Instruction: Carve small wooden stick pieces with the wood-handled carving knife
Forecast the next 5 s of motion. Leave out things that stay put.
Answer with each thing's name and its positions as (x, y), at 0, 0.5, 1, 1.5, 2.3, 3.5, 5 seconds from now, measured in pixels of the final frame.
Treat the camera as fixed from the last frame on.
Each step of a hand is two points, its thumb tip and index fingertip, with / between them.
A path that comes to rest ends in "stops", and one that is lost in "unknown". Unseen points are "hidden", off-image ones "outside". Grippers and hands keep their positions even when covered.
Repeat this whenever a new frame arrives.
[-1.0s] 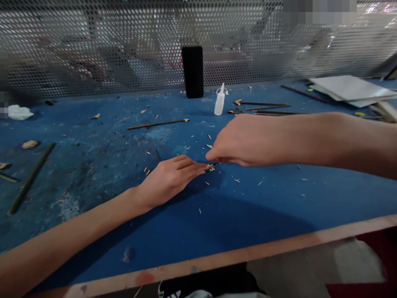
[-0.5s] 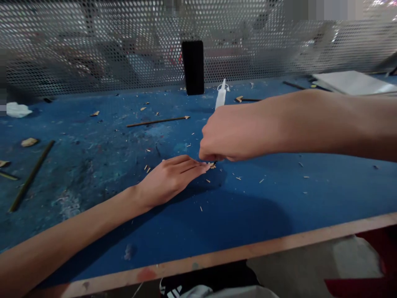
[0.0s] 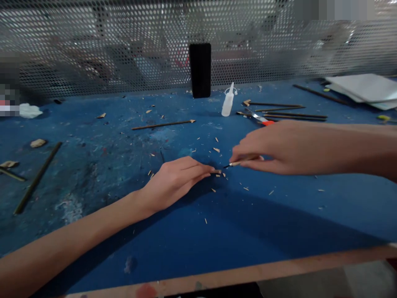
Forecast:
wood-handled carving knife: hidden (252, 134) (259, 159) (259, 161) (253, 162) (246, 147) (260, 182)
left hand: (206, 179)/(216, 172) (208, 170)/(215, 165) (207, 170)/(215, 166) (207, 171)/(215, 167) (206, 169)/(214, 166) (204, 169)/(213, 164) (204, 176)/(214, 171)

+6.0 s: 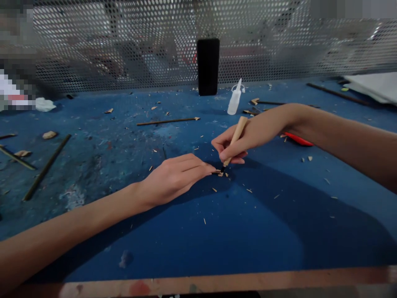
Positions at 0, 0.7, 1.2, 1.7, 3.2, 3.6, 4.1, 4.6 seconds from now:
wood-handled carving knife: (234, 141) (266, 173) (266, 175) (244, 147) (259, 186) (260, 180) (269, 158) (271, 172)
left hand: (204, 176)/(217, 172) (208, 175)/(217, 168) (208, 176)/(217, 169) (205, 177)/(217, 172) (218, 176)/(221, 167) (217, 172)/(218, 166) (213, 173)/(220, 170) (215, 169)/(221, 168)
right hand: (222, 160)/(234, 163) (237, 174)/(242, 177) (238, 173)/(242, 177) (229, 164)/(241, 166) (233, 175)/(229, 179) (239, 167)/(228, 162) (244, 158)/(245, 169) (242, 170)/(243, 174)

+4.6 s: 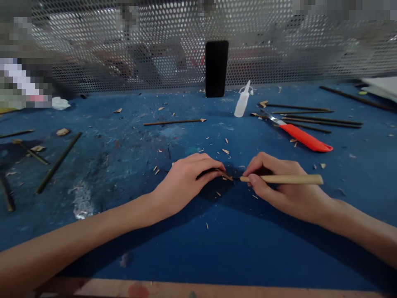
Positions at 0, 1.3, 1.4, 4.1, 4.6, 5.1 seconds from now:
wood-handled carving knife: (279, 179) (276, 175) (276, 178) hidden hidden (238, 183)
left hand: (219, 172)/(226, 172) (231, 170)/(236, 179) (229, 168)/(237, 177) (218, 175)/(223, 171) (218, 178)/(222, 175) (218, 181)/(221, 176)
right hand: (248, 175)/(249, 179) (246, 183)/(248, 183) (246, 184)/(247, 186) unknown

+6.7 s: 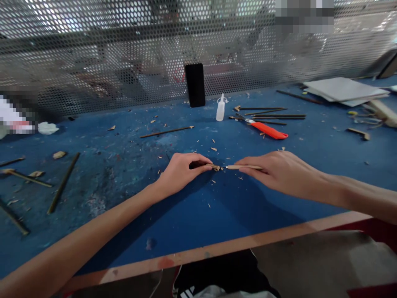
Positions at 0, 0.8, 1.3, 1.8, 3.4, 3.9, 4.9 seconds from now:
wood-handled carving knife: (243, 167) (225, 159) (225, 163) (233, 166) (228, 158) (245, 154) (257, 150)
small wooden stick piece: (215, 167) (214, 167) (214, 168) (213, 166) (215, 167) (217, 166) (222, 165)
right hand: (243, 170)/(236, 170) (227, 159)/(229, 154) (228, 163)/(233, 161) (239, 170)/(237, 170) (232, 158)/(231, 163) (244, 156)/(244, 156) (232, 164)/(242, 164)

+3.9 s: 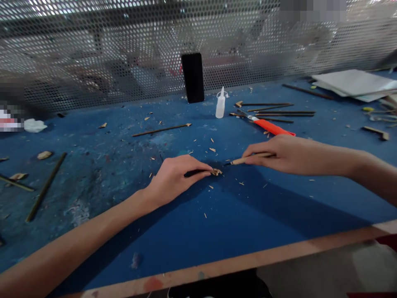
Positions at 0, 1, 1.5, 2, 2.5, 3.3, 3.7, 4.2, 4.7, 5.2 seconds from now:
wood-handled carving knife: (247, 158) (262, 155) (262, 136) (254, 148) (258, 153) (259, 152) (261, 150) (247, 140) (258, 146) (240, 142)
left hand: (208, 174)/(212, 169) (210, 178)/(214, 173) (208, 175)/(212, 171) (208, 178)/(215, 177) (220, 183)/(218, 171) (216, 176)/(215, 165) (220, 179)/(219, 168) (213, 174)/(219, 164) (213, 182)/(220, 177) (213, 180)/(218, 176)
right hand: (246, 160)/(246, 160) (232, 171)/(243, 170) (237, 151)/(236, 149) (232, 166)/(238, 168) (233, 169)/(233, 165) (233, 170)/(253, 171) (234, 169)/(260, 170) (242, 152)/(246, 159) (246, 147)/(240, 159) (224, 132)/(250, 149)

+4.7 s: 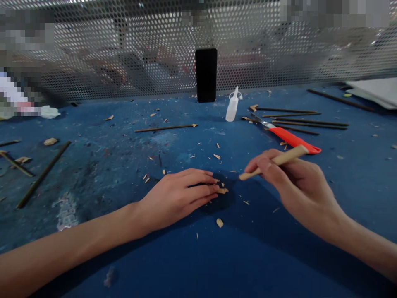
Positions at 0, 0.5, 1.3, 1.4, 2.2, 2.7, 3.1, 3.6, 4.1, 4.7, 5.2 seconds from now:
wood-handled carving knife: (273, 162) (250, 154) (236, 166) (233, 167) (242, 164) (259, 156) (254, 153) (258, 150) (259, 154) stops
small wooden stick piece: (221, 190) (220, 191) (216, 191) (215, 190) (214, 193) (216, 194) (214, 196) (219, 199) (219, 196) stops
left hand: (211, 197)/(220, 192) (211, 195)/(219, 190) (210, 195)/(215, 192) (209, 196)/(215, 193) (217, 199)/(221, 178) (214, 197)/(216, 188) (210, 199)/(216, 197) (202, 215)/(218, 215) (205, 203)/(215, 201) stops
right hand: (257, 162)/(248, 175) (230, 140)/(262, 165) (212, 158)/(243, 187) (208, 160)/(241, 186) (216, 157)/(244, 192) (230, 149)/(260, 177) (228, 144)/(255, 172) (235, 141)/(259, 168) (228, 148)/(257, 176) (229, 149)/(259, 178) (226, 149)/(255, 179)

